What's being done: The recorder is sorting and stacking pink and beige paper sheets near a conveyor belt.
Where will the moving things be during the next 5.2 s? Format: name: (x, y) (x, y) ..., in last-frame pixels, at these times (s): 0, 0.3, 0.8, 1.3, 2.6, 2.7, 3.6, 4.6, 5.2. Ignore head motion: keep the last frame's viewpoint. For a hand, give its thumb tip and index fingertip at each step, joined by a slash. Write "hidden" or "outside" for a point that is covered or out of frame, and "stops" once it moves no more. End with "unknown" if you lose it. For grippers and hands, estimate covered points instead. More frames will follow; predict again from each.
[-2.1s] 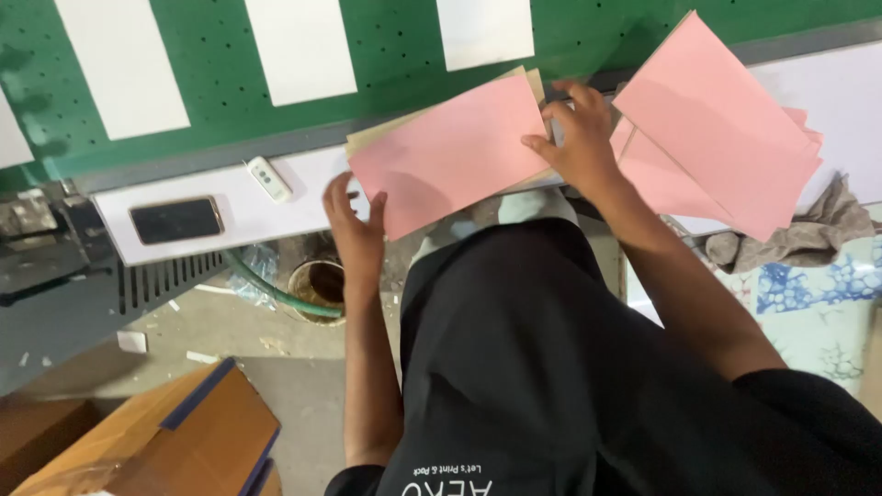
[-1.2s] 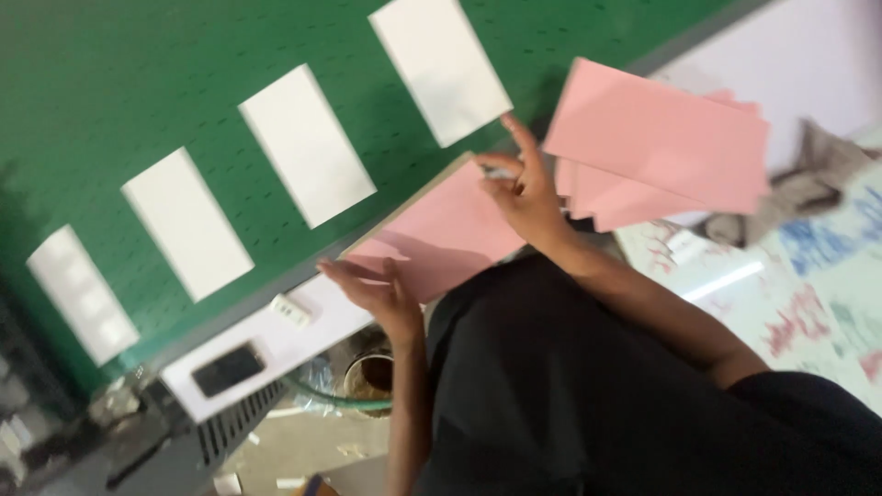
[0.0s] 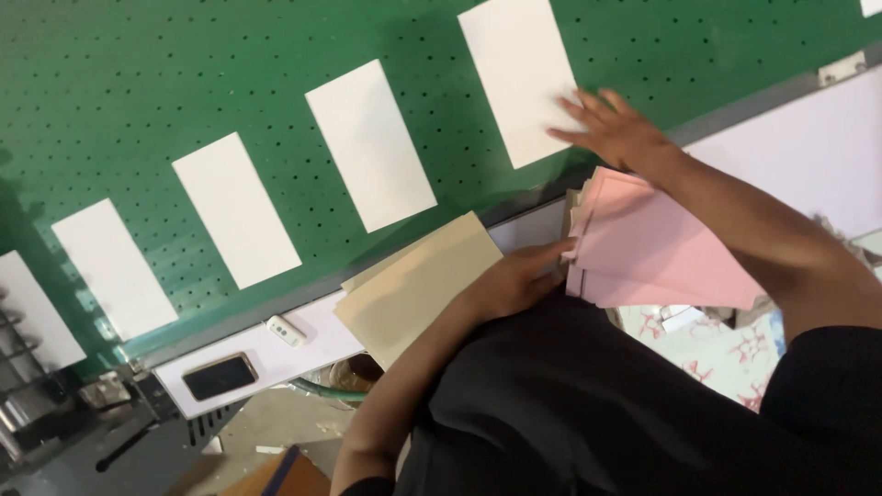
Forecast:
pink sheet with white back: (522, 77) (558, 43) (526, 251) (469, 251) (439, 280) (437, 282) (412, 295) (674, 284) (655, 291)
pink sheet with white back: (237, 209) (237, 209) (237, 209) (237, 209) (237, 209) (237, 209) (237, 209) (237, 209) (476, 111)
left hand: (559, 279)/(572, 242) (448, 289)/(441, 264) (402, 290)/(371, 266) (388, 346)/(384, 345) (373, 338)/(362, 337) (372, 339)/(361, 338) (398, 339)/(338, 336) (422, 285)/(403, 261) (428, 288)/(404, 265)
right hand: (604, 130)/(550, 117) (593, 91)/(582, 75) (552, 311)/(541, 305) (503, 259)/(511, 243) (483, 258)/(487, 239) (480, 262)/(483, 240) (439, 289)/(464, 240) (718, 255)/(784, 250) (511, 175)/(507, 163)

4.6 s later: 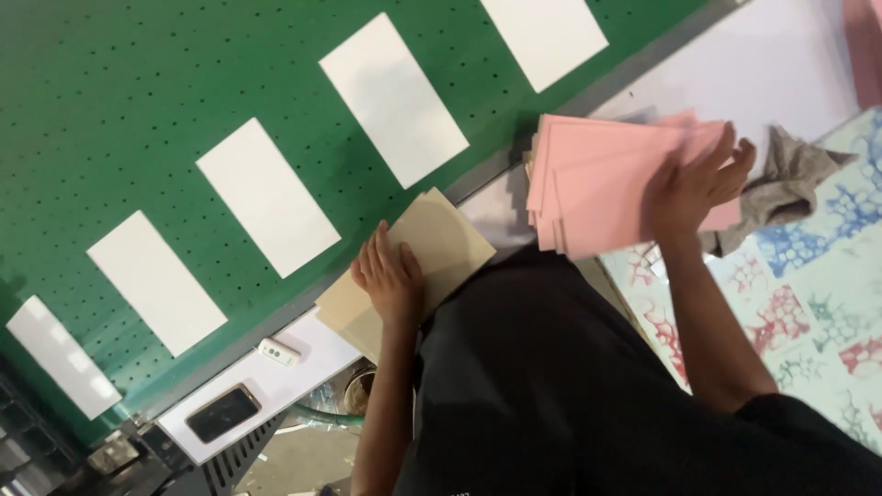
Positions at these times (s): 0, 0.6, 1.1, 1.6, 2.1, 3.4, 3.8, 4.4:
pink sheet with white back: (641, 186) (622, 189) stops
pink sheet with white back: (394, 99) (414, 72) (425, 179) (489, 226) (412, 256) (403, 254) (395, 256) (398, 265)
left hand: (403, 244)/(379, 223) (410, 246)/(381, 226) (410, 220)/(395, 200) (425, 258)/(436, 243) (351, 294)/(340, 300) (351, 292)/(334, 288) (353, 290)/(316, 291) (383, 282)/(330, 280)
right hand: (677, 153)/(733, 129) (466, 118)/(458, 105) (496, 203)/(509, 202) (555, 218)/(548, 213) (476, 217)/(486, 216) (469, 212)/(480, 204) (460, 223)/(461, 188) (433, 229)/(451, 173)

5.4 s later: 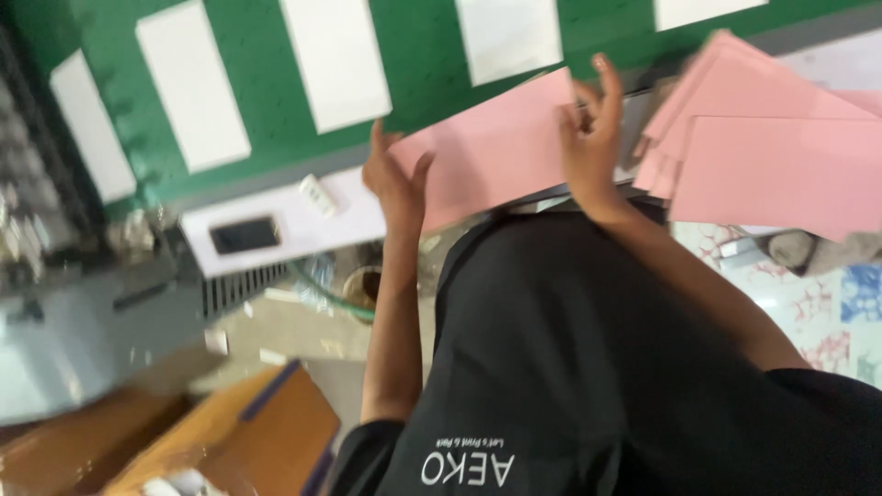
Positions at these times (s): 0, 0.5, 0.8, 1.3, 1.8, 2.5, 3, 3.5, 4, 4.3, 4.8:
pink sheet with white back: (485, 149) (793, 121) (767, 141) stops
pink sheet with white back: (510, 36) (510, 36) (510, 36) outside (591, 95) (497, 140) (463, 158) (459, 157) (458, 155) (445, 152) (446, 154)
left hand: (428, 158)/(375, 127) (431, 144)/(397, 121) (429, 156)/(401, 136) (429, 165)/(395, 144) (483, 103)/(480, 76) (422, 188)/(421, 186) (408, 217)/(404, 216) (409, 218)/(401, 214) (410, 217)/(401, 214) (404, 212)/(353, 201) (432, 183)/(368, 167)
right hand: (554, 111)/(599, 60) outside (767, 67)/(844, 35) (605, 23)/(596, 2) (623, 121)/(610, 96) (575, 116)/(578, 105) (535, 125)/(540, 112) (531, 127)/(541, 109) (533, 130)/(538, 105) (522, 132)/(558, 75) (498, 140)/(547, 73)

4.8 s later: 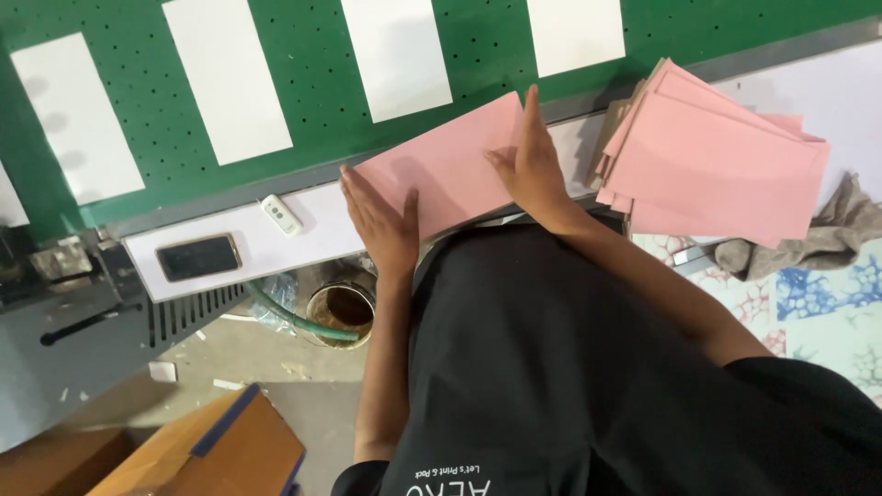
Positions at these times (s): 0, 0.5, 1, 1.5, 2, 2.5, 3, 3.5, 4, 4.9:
pink sheet with white back: (438, 168) (532, 154) (713, 184) (725, 174) stops
pink sheet with white back: (397, 55) (397, 55) (397, 55) (476, 6) (505, 107) (467, 142) (438, 162) (437, 166) (441, 156) (461, 168)
left hand: (417, 192)/(352, 174) (433, 190)/(359, 163) (413, 177)/(383, 146) (418, 178)/(385, 145) (427, 119)/(418, 91) (376, 171)/(374, 185) (365, 181)/(356, 178) (363, 185)/(357, 178) (375, 179)/(338, 160) (390, 197)/(329, 178)
right hand: (486, 153)/(536, 90) (611, 137)/(667, 93) (745, 165)/(810, 145) (521, 78)/(502, 50) (538, 157)/(553, 152) (556, 126)/(562, 128) (515, 150)/(532, 146) (514, 147)/(532, 137) (515, 153)/(538, 115) (543, 130)/(589, 78)

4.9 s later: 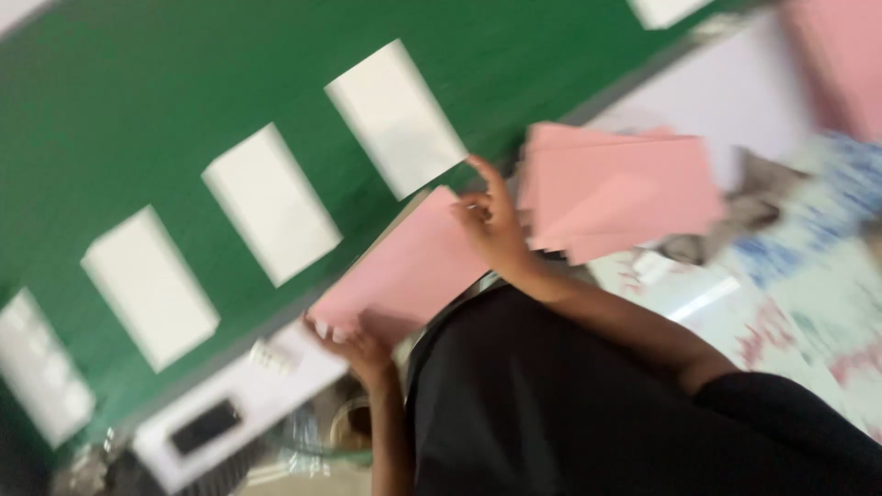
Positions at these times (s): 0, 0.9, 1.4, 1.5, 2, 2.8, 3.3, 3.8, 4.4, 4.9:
pink sheet with white back: (402, 269) (610, 203) stops
pink sheet with white back: (397, 118) (397, 118) (380, 105) (361, 107) (378, 102) (358, 76) (378, 47) outside outside (425, 111)
pink sheet with white back: (271, 204) (271, 204) (271, 204) (271, 204) (271, 204) (271, 204) (271, 204) (354, 24) (365, 15) (365, 15)
left hand: (358, 315)/(300, 322) (388, 288)/(359, 272) (378, 277)/(352, 263) (377, 277)/(356, 262) (383, 280)/(364, 269) (384, 288)/(366, 279) (378, 290)/(361, 281) (381, 229)/(359, 209) (414, 121)/(392, 110) (388, 177)/(397, 162)
right hand: (455, 211)/(471, 161) (517, 169)/(518, 122) (447, 137)/(439, 90) (439, 165)/(425, 107) (425, 99)/(408, 94) (459, 75)/(408, 54) (419, 49)/(406, 23) outside outside (490, 139)/(493, 158)

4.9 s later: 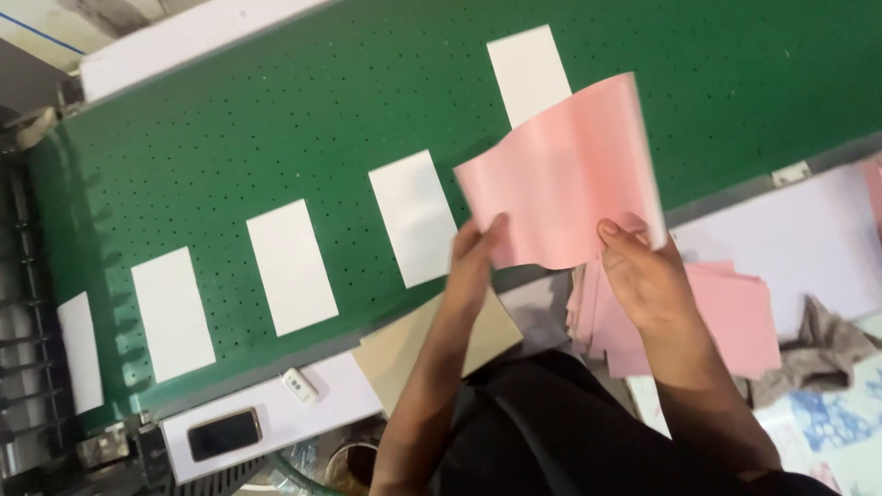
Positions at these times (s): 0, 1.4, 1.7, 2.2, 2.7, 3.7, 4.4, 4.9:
pink sheet with white back: (562, 179) (451, 315) (448, 315) (441, 313) (438, 320) (428, 308) (654, 288) (676, 315)
left hand: (499, 223)/(509, 210) (391, 370)/(380, 363) (391, 367)/(378, 360) (386, 361)/(375, 352) (390, 366)/(355, 355) (431, 335)/(362, 323) (466, 298)/(456, 257) (467, 294)/(462, 263)
right hand: (617, 226)/(614, 245) (511, 314)/(523, 307) (510, 314)/(525, 310) (507, 310)/(516, 303) (506, 318)/(519, 279) (468, 309)/(499, 250) (778, 265)/(825, 256) (758, 127)/(795, 67)

